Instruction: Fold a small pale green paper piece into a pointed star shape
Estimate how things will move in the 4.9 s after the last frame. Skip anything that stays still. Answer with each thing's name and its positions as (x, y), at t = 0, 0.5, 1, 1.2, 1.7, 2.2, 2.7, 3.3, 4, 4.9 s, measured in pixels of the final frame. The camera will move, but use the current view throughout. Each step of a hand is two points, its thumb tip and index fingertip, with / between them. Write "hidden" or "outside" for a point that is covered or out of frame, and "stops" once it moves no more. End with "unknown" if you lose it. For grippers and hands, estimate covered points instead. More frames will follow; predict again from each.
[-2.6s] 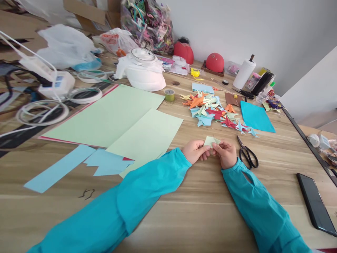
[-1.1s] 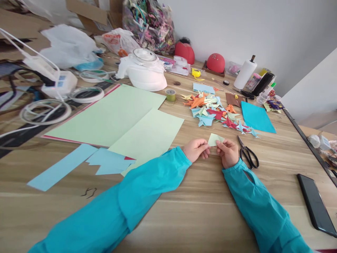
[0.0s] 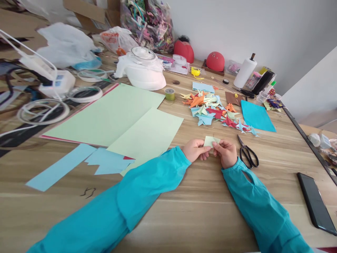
left hand: (215, 147)/(210, 152) (214, 146)/(209, 151) (215, 148)/(210, 152) (215, 151)/(211, 152) (216, 150)/(211, 155) (215, 148)/(211, 152) (214, 146)/(208, 152) (211, 141)/(206, 149) (213, 146)/(205, 149) (210, 152)/(205, 159)
right hand: (214, 143)/(214, 147) (218, 139)/(214, 147) (213, 144)/(215, 154) (211, 146)/(214, 155) (210, 147)/(212, 156) (214, 143)/(214, 153) (213, 143)/(213, 153) (215, 142)/(214, 152) (215, 142)/(219, 158) (209, 149)/(215, 161)

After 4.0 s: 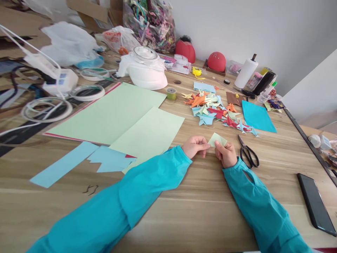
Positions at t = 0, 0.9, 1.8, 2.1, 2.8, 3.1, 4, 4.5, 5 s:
small pale green folded paper: (217, 140) (213, 143) (212, 142) (214, 140) (214, 141) (213, 141) (211, 146) stops
left hand: (214, 145)/(206, 149) (211, 152)/(206, 158) (213, 149)/(203, 158) (214, 145)/(207, 155) (208, 135)/(206, 146) (212, 142)/(209, 144) (212, 141)/(210, 141) (209, 138)/(210, 141) (208, 136)/(211, 140)
right hand: (215, 142)/(219, 157) (209, 149)/(215, 161) (213, 145)/(213, 157) (217, 141)/(216, 157) (210, 147)/(209, 160) (211, 145)/(208, 159) (212, 146)/(214, 141) (214, 145)/(212, 138) (213, 148)/(210, 144)

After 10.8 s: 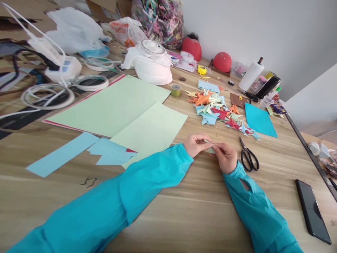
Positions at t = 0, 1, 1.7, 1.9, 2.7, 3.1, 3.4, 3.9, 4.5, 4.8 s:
small pale green folded paper: (210, 147) (210, 148) (211, 149) (211, 150) (214, 148) (214, 148) (214, 148) (217, 146) stops
left hand: (215, 145)/(214, 144) (216, 146)/(213, 146) (215, 147)/(213, 147) (215, 147)/(211, 148) (214, 142)/(213, 142) (214, 142)/(211, 144) (215, 145)/(213, 144) (214, 144)/(212, 143) (215, 144)/(210, 153) (216, 146)/(214, 155)
right hand: (213, 148)/(211, 148) (213, 148)/(212, 149) (216, 147)/(214, 150) (215, 148)/(213, 150) (218, 146)/(217, 147) (214, 147)/(214, 147) (214, 147)/(214, 148) (215, 146)/(216, 145) (216, 144)/(218, 143) (216, 144)/(216, 149)

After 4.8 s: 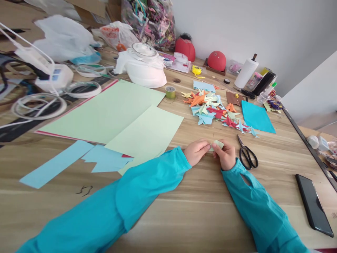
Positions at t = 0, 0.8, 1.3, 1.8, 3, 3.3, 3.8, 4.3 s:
small pale green folded paper: (216, 145) (213, 151) (205, 149) (202, 150) (203, 153) (202, 153) (203, 150) (203, 153)
left hand: (213, 146)/(212, 155) (213, 152)/(212, 160) (211, 142)/(207, 145) (210, 141)/(206, 147) (210, 141)/(206, 149) (213, 144)/(207, 148) (214, 146)/(205, 151) (211, 142)/(204, 150)
right hand: (213, 144)/(214, 148) (213, 144)/(211, 150) (209, 146)/(209, 149) (205, 150)/(206, 156) (204, 153)/(212, 161) (204, 152)/(211, 160) (203, 153)/(209, 163) (203, 153)/(212, 163)

